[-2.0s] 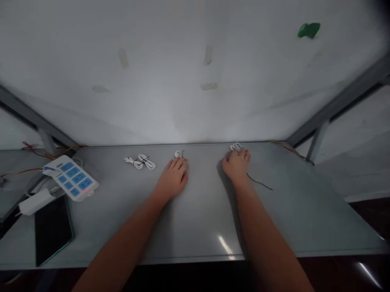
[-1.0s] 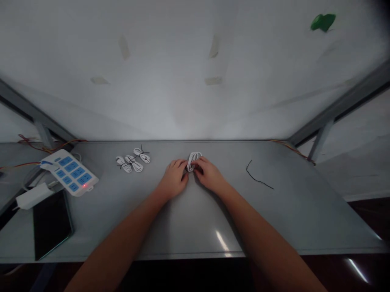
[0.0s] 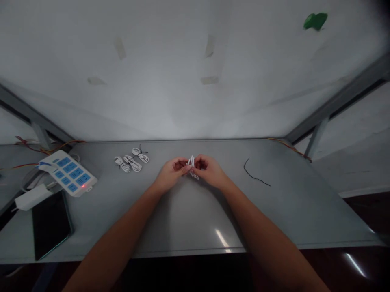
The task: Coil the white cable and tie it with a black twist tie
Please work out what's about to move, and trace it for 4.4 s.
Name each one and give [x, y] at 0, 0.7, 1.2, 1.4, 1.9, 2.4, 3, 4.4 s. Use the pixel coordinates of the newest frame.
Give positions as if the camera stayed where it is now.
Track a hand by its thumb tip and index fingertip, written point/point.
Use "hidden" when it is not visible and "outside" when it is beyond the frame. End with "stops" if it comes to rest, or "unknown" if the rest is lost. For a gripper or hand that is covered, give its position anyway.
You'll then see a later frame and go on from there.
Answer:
white USB cable: [192, 165] [191, 167] [189, 166] [181, 155] [191, 174] [188, 165] [189, 170] [195, 175]
left hand: [192, 167]/[189, 163] [187, 161]/[186, 160] [168, 152]/[166, 150] unknown
right hand: [189, 169]/[193, 167] [191, 165]/[193, 162] [204, 157]/[206, 156] [238, 144]/[241, 145] [282, 145]/[288, 147] [197, 162]/[195, 161] [194, 164]/[193, 163] unknown

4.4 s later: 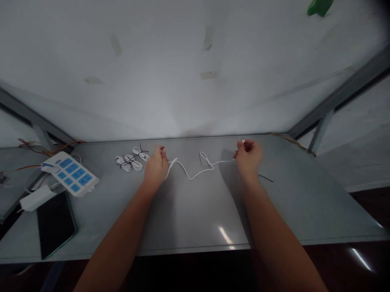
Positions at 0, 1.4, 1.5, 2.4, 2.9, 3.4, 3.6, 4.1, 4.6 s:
white USB cable: [197, 173] [195, 167] [194, 167] [198, 171] [181, 165] [185, 162] [184, 161] [184, 172] [185, 172]

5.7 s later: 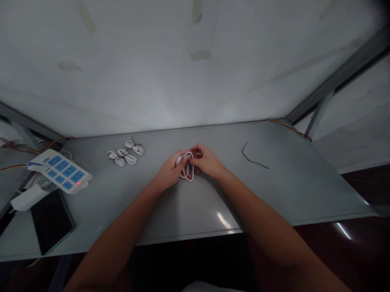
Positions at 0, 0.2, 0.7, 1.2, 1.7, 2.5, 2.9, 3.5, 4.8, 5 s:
white USB cable: [186, 165] [187, 164] [179, 161] [176, 162] [182, 161] [186, 161] [185, 163] [184, 163] [181, 157] [180, 159]
left hand: [190, 156]/[193, 155] [188, 154]/[190, 152] [175, 148]/[172, 147] [163, 142]/[168, 143] [183, 154]/[182, 144] [186, 156]/[186, 151] [187, 157]/[185, 154] [180, 148]/[179, 152] [139, 150]/[147, 150] [158, 145]/[164, 148]
right hand: [186, 160]/[191, 154] [188, 154]/[191, 152] [191, 158]/[191, 157] [189, 159]/[189, 155] [193, 163]/[193, 154] [188, 161]/[188, 161] [187, 159]/[188, 151] [188, 161]/[189, 157] [193, 155]/[191, 151] [191, 157]/[189, 153]

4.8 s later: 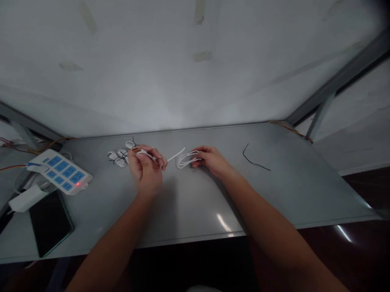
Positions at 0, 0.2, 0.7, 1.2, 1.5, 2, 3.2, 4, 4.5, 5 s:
white USB cable: [182, 158] [181, 160] [190, 160] [188, 159] [191, 156] [190, 155] [187, 153] [183, 158] stops
black twist tie: hidden hidden hidden hidden hidden hidden [184, 147] [178, 156] hidden hidden
left hand: [140, 152]/[148, 151] [159, 146]/[165, 149] [190, 156]/[190, 156] [187, 155]/[185, 150] [193, 160]/[190, 150] [186, 152]/[189, 153] [185, 153]/[184, 157] [178, 156]/[182, 157] [180, 159]/[184, 162] [185, 158]/[186, 154]
right hand: [194, 156]/[192, 152] [192, 158]/[190, 154] [193, 157]/[188, 156] [191, 147]/[190, 154] [195, 143]/[194, 150] [193, 145]/[190, 153] [192, 155]/[190, 156] [187, 163]/[184, 166] [190, 163]/[181, 166] [189, 157]/[187, 161]

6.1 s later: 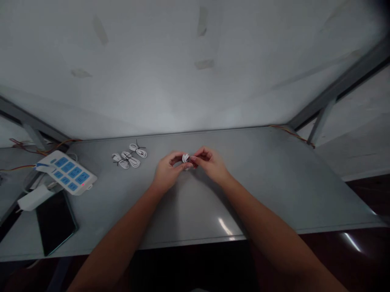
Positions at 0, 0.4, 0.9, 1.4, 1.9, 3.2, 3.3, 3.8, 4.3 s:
left hand: [192, 163]/[188, 157] [187, 159]/[188, 159] [189, 156]/[192, 160] [187, 155]/[189, 164] [183, 161]/[191, 159] [180, 161]/[188, 166] [183, 157]/[188, 166] [191, 166]/[194, 160] [189, 160]/[190, 157]
right hand: [190, 158]/[195, 159] [190, 161]/[187, 159] [192, 161]/[188, 163] [193, 162]/[189, 164] [190, 159]/[193, 163] [190, 158]/[196, 162] [189, 160]/[195, 163] [193, 162]/[196, 165] [196, 155]/[196, 161]

